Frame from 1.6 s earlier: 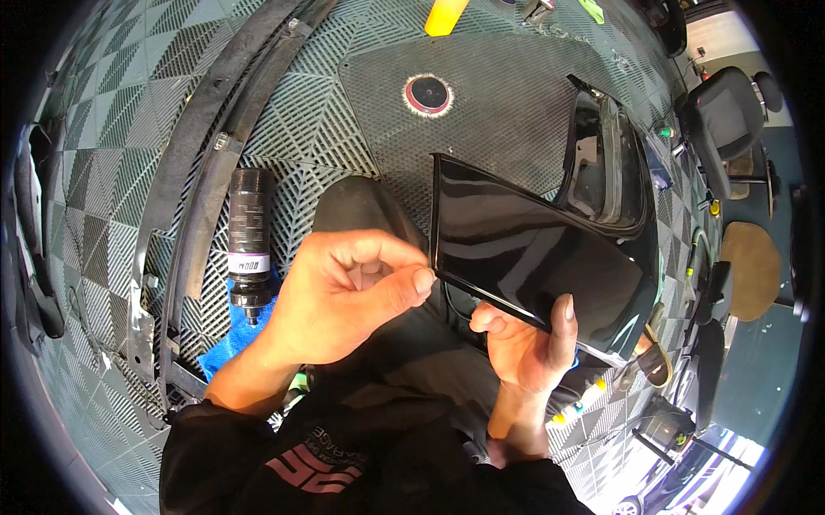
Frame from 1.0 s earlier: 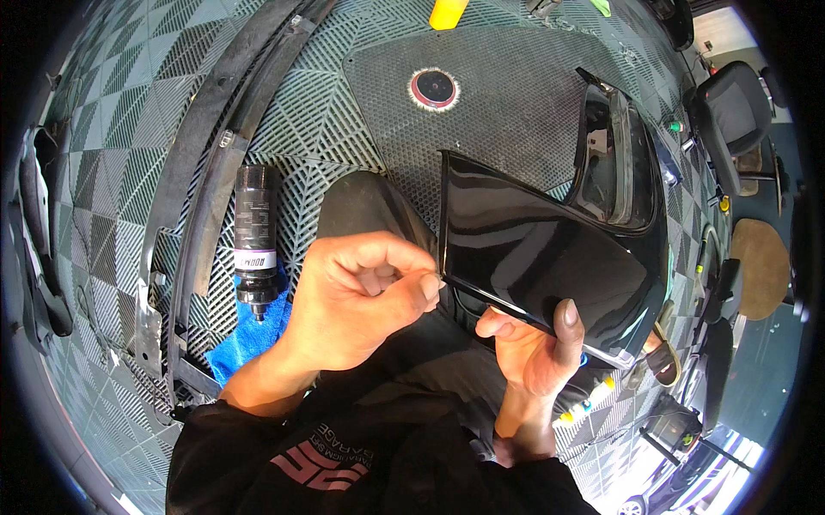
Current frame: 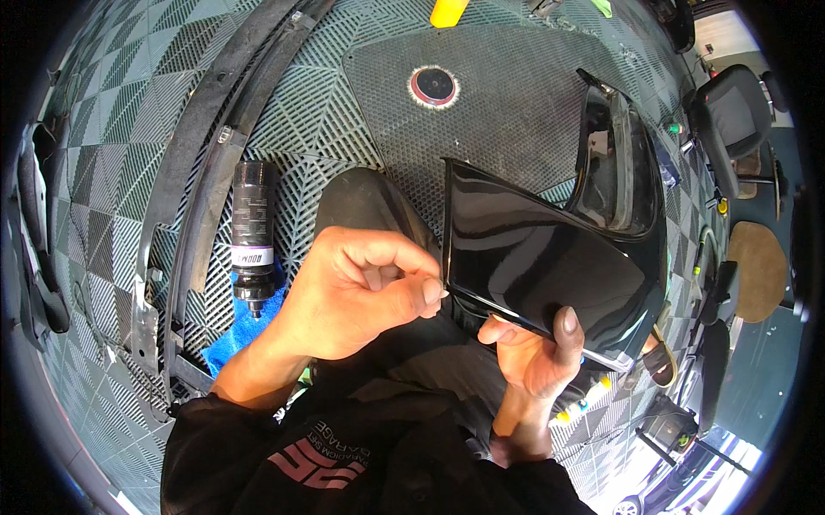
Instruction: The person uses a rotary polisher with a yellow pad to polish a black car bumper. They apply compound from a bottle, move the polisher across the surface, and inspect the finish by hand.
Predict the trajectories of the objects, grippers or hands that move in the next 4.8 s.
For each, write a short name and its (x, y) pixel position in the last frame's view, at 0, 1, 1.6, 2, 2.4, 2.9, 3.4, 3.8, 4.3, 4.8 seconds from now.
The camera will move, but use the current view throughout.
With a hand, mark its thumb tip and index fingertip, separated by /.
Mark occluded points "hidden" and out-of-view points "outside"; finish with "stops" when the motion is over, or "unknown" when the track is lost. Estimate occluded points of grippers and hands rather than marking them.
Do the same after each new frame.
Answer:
glossy black car bumper: (593, 251) (595, 256) (596, 258) (599, 260) (608, 260) (605, 260) (604, 262) (608, 263) stops
left hand: (433, 291)/(436, 286) (441, 295)/(443, 297) (445, 298)/(442, 300) (444, 297)/(445, 295) (459, 303)/(456, 306) (454, 300)/(460, 302) (452, 297)/(463, 296) (461, 304)/(466, 302) (472, 300)/(477, 294) (474, 269)/(484, 267)
right hand: (577, 316)/(525, 280) (596, 319)/(535, 310) (591, 324)/(528, 315) (598, 325)/(540, 315) (605, 335)/(545, 302) (596, 329)/(541, 296) (590, 337)/(532, 309) (595, 336)/(536, 317) (596, 340)/(542, 302) (604, 340)/(550, 310)

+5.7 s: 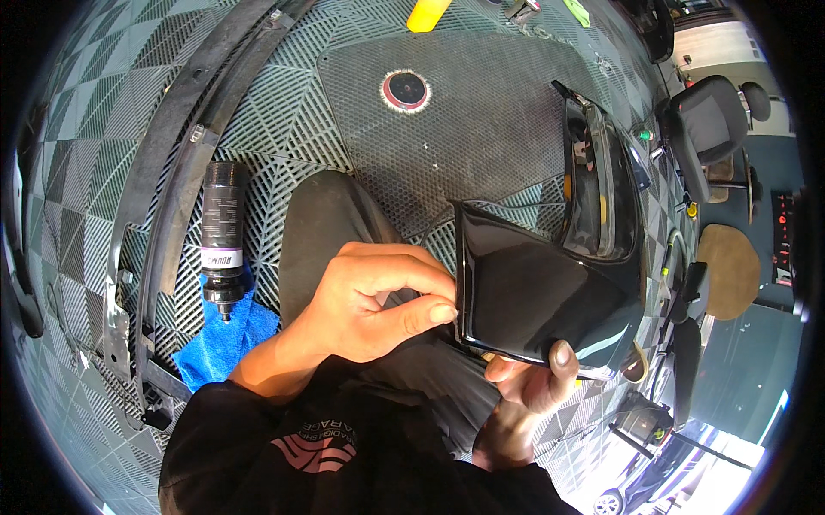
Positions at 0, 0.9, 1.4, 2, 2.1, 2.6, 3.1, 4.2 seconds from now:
left hand: (449, 310)/(450, 297) (448, 264)/(452, 252) (450, 305)/(451, 281) (455, 262)/(450, 247) (454, 259)/(449, 248) (446, 288)/(444, 273) (452, 261)/(450, 251) (449, 250)/(445, 239)
right hand: (574, 340)/(514, 340) (574, 343)/(515, 341) (577, 343)/(520, 318) (576, 350)/(527, 316) (576, 346)/(525, 314) (571, 345)/(524, 312) (576, 348)/(531, 314) (572, 340)/(521, 308)

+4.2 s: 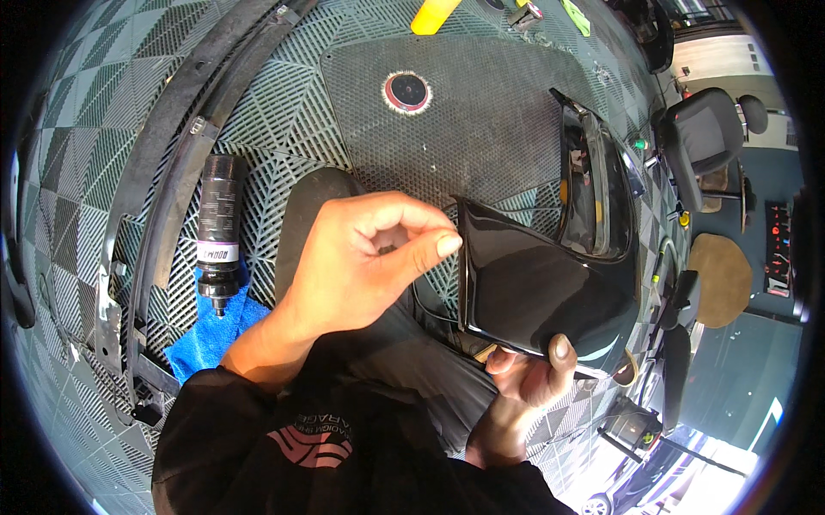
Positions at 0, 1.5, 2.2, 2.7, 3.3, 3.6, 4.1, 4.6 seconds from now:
glossy black car bumper: (583, 268) (577, 264) (576, 262) (573, 259) (570, 260) stops
left hand: (452, 249)/(448, 239) (444, 316)/(446, 312) (449, 314)/(450, 312) (432, 313)/(443, 312) (428, 311)/(436, 312) (428, 306)/(435, 310) (425, 308)/(435, 310) (420, 313)/(427, 313)
right hand: (567, 341)/(518, 309) (570, 337)/(517, 334) (562, 333)/(510, 312) (560, 328)/(516, 330) (564, 333)/(507, 335) (558, 334)/(507, 339) (555, 337)/(508, 342) (547, 337)/(495, 323)

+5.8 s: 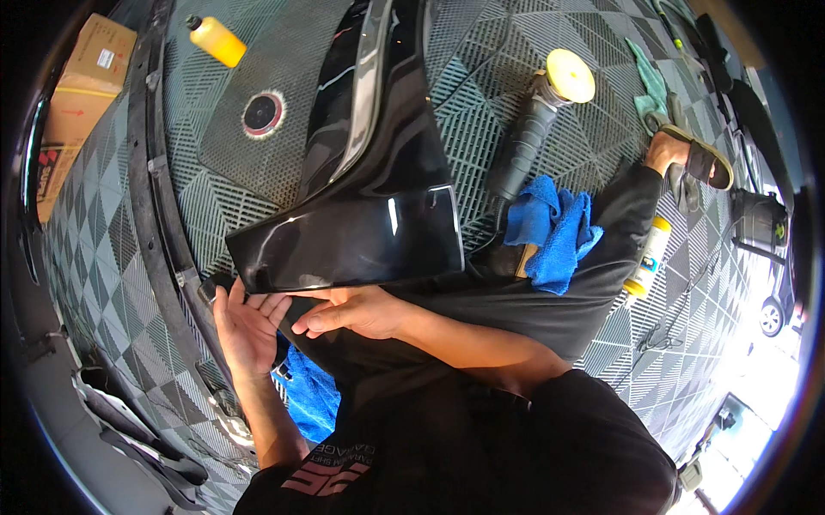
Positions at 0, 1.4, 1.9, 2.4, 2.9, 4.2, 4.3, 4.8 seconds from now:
glossy black car bumper: (376, 167) (346, 142) (342, 170) stops
rotary polisher with yellow pad: (535, 122) (535, 122) (535, 122) (540, 128) (558, 128) (486, 226) (483, 220) (475, 214)
black compound bottle with purple label: (214, 288) (214, 288) (214, 288) (214, 288) (214, 288) (272, 5) (307, 14) (384, 46)
left hand: (215, 291)/(249, 271) (209, 345)/(245, 322) (209, 348)/(222, 331) (182, 325)/(178, 307) (224, 345)/(201, 343) outside outside (524, 66)/(459, 5)
right hand: (308, 322)/(283, 293) (375, 68)/(373, 92) (435, 110)/(425, 119) (521, 113)/(547, 118) (554, 97)/(540, 95) (482, 252)/(503, 198) (479, 245)/(502, 191) (471, 246)/(491, 194)

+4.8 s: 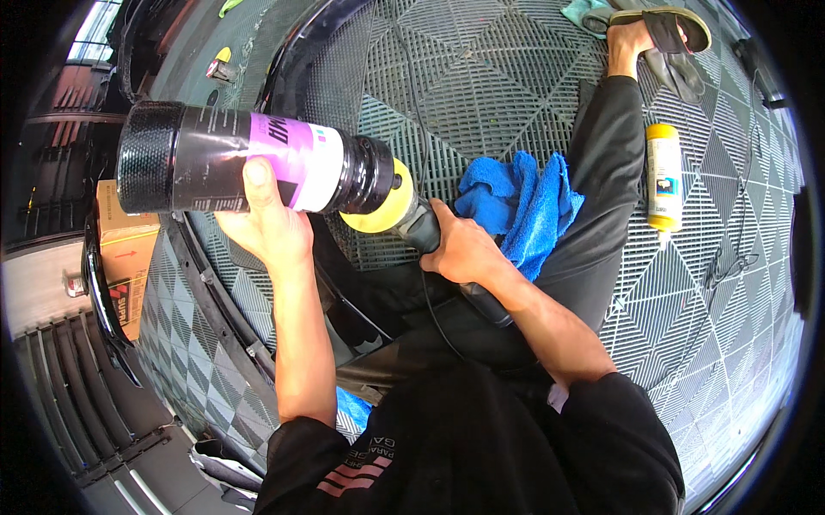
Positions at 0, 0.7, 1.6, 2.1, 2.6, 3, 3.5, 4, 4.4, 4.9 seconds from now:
rotary polisher with yellow pad: (423, 230) (424, 237) (424, 238) (426, 241) (412, 239) (419, 254) (442, 285) (427, 276) (433, 266) (445, 242)
black compound bottle with purple label: (255, 161) (212, 223) (228, 120) (162, 294) (261, 320) stops
left hand: (250, 167)/(231, 137) (205, 225)/(188, 191) (279, 124)/(223, 97) (171, 269)/(140, 273) (272, 307)/(239, 312) (241, 302)/(207, 271) (339, 296)/(318, 235) (340, 287)/(315, 257) (340, 267)/(329, 241) (402, 260)/(352, 205)
right hand: (430, 260)/(441, 202) (431, 263)/(441, 204) (434, 264)/(442, 201) (439, 260)/(430, 214) (444, 266)/(436, 208) (442, 279)/(435, 223) (451, 302)/(435, 246) (437, 302)/(427, 230) (441, 294)/(436, 223) (462, 279)/(456, 219)

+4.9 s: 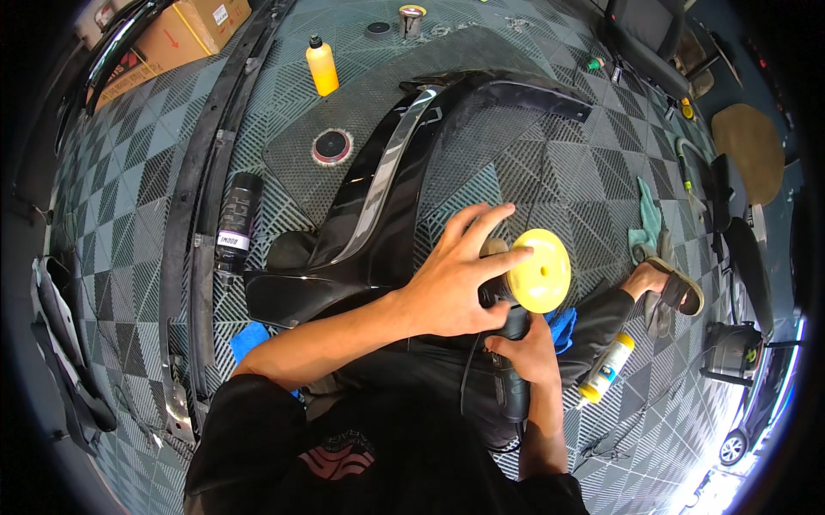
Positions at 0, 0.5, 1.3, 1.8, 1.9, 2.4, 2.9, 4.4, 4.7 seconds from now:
rotary polisher with yellow pad: (514, 315) (511, 312) (554, 325) (480, 333) (459, 337) (296, 357) (256, 359) stops
left hand: (506, 308)/(532, 258) (480, 256)/(500, 223) (576, 369)/(533, 286) (442, 317)/(506, 314) (416, 317)/(480, 307) (246, 333)/(320, 302) (166, 318)/(195, 303) (178, 280)/(196, 272) (180, 287)/(196, 280)
right hand: (489, 344)/(509, 303) (486, 333)/(510, 290) (528, 353)/(575, 305) (479, 407)/(536, 297) (460, 410)/(520, 298) (369, 460)/(358, 359) (304, 440)/(299, 365) (359, 450)/(303, 377) (358, 456)/(302, 384)

